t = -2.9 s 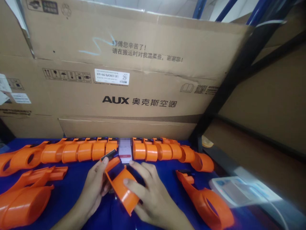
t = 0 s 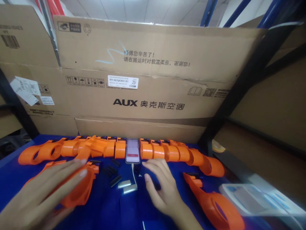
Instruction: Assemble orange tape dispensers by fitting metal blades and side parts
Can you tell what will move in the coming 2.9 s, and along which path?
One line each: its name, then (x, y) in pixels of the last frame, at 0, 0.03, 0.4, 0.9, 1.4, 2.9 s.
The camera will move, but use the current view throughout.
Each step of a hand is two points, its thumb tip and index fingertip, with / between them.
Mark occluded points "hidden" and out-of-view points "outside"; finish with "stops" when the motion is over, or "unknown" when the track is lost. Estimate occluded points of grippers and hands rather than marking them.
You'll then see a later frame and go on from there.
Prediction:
orange tape dispenser: (85, 157) (90, 157) (134, 182) (141, 191) (115, 178) (131, 194)
metal blade: hidden hidden hidden hidden (131, 190) (150, 159)
left hand: (75, 193)/(88, 180) (75, 193)/(88, 180) (122, 197)/(145, 203) (141, 167)/(141, 150) (118, 150)/(118, 143) (132, 163)/(128, 151)
right hand: (149, 174)/(142, 165) (149, 174)/(142, 164) (151, 159)/(144, 157) (153, 155)/(147, 156) (132, 191)/(128, 188) (153, 158)/(151, 163)

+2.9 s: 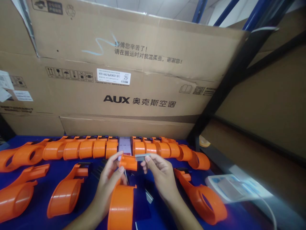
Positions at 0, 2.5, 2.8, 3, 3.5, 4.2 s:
orange tape dispenser: (122, 197) hidden hidden (115, 191) (124, 192) (129, 198)
metal blade: (142, 157) hidden hidden (123, 149) (126, 151) (131, 157)
black blade cover: hidden hidden hidden hidden (144, 153) (131, 161)
right hand: (146, 156)/(143, 161) (119, 185)/(118, 187) (125, 181)/(122, 183) (127, 180)/(123, 178) (150, 158)/(148, 155) (141, 167)/(137, 166)

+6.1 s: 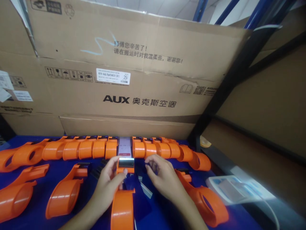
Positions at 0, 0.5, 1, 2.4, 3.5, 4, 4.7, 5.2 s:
orange tape dispenser: (122, 201) (124, 201) (123, 201) (123, 206) (126, 196) (126, 198) (133, 185) (133, 182)
small blue side cap: (149, 165) (138, 164) (136, 168) (130, 171) (118, 163) (117, 166) (120, 166) hidden
left hand: (128, 167)/(127, 160) (128, 166)/(127, 160) (128, 167)/(127, 160) (132, 174)/(135, 161) (120, 162)/(128, 159) (120, 165)/(130, 157) (121, 167)/(119, 154) (122, 168)/(118, 151)
right hand: (148, 164)/(145, 165) (140, 165)/(140, 160) (137, 171)/(140, 177) (135, 170)/(137, 164) (143, 167)/(145, 172) (141, 161)/(141, 169) (138, 168)/(137, 158) (135, 171)/(135, 161)

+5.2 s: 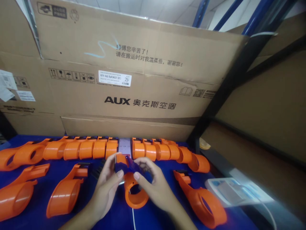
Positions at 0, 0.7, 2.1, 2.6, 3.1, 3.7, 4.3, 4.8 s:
orange tape dispenser: (133, 182) (121, 168) (127, 168) (125, 190) (127, 181) (179, 190) (176, 186) (176, 186)
black blade cover: hidden hidden hidden (118, 153) (116, 151) (168, 167) hidden hidden
translucent blue guard plate: (132, 164) (133, 175) (140, 169) (123, 170) (122, 166) hidden hidden hidden
left hand: (122, 169)/(119, 151) (124, 168)/(119, 156) (116, 167)/(120, 152) (113, 156)/(119, 153) (114, 157)/(115, 160) (122, 164)/(123, 163) (123, 165)/(123, 166) (123, 165)/(124, 166)
right hand: (135, 171)/(135, 161) (132, 182)/(133, 161) (136, 176)/(137, 155) (137, 172)/(132, 160) (138, 193)/(125, 180) (192, 203)/(177, 178) (200, 204)/(179, 178) (167, 217)/(159, 203)

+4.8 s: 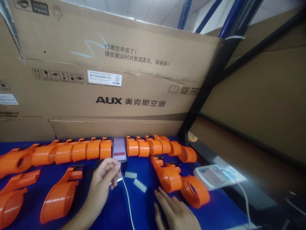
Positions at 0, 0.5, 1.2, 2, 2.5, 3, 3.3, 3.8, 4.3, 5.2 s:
orange tape dispenser: (165, 146) (165, 146) (165, 145) (124, 168) (101, 173) (103, 176) (104, 178) (113, 188) (116, 188) (116, 187)
metal blade: (131, 175) (131, 175) (131, 175) hidden hidden (124, 179) (127, 167) (131, 149) (133, 148) (134, 149)
metal blade: (140, 186) (128, 181) (128, 182) hidden hidden hidden hidden hidden hidden hidden
left hand: (118, 163)/(119, 164) (119, 163)/(120, 165) (123, 165)/(123, 164) (114, 157)/(119, 150) (101, 150)/(113, 160) (102, 150)/(113, 162) (102, 152)/(114, 164) (113, 159)/(111, 149) (117, 158)/(113, 148) (113, 159)/(122, 154)
right hand: (161, 205)/(153, 193) (144, 198)/(135, 184) (170, 149)/(161, 141) (133, 180)/(123, 157) (123, 164)/(122, 168) (121, 178)/(119, 177) (122, 170)/(123, 173) (136, 147)/(134, 150) stops

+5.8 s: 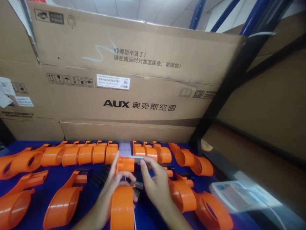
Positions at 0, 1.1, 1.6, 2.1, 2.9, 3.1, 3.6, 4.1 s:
orange tape dispenser: hidden (98, 179) (104, 186) (111, 193) (121, 198) (126, 200) (126, 203) (125, 205)
metal blade: (136, 158) (105, 142) (112, 146) (119, 149) (126, 153) (128, 157) (131, 158) (127, 159)
black blade cover: hidden hidden hidden hidden (146, 160) (142, 159) (133, 162) (127, 164)
right hand: (142, 160)/(138, 162) (113, 198)/(110, 188) (111, 196)/(113, 188) (112, 200)/(110, 189) (147, 162)/(145, 156) (146, 164)/(145, 156) (140, 166)/(136, 157) (137, 168)/(131, 155)

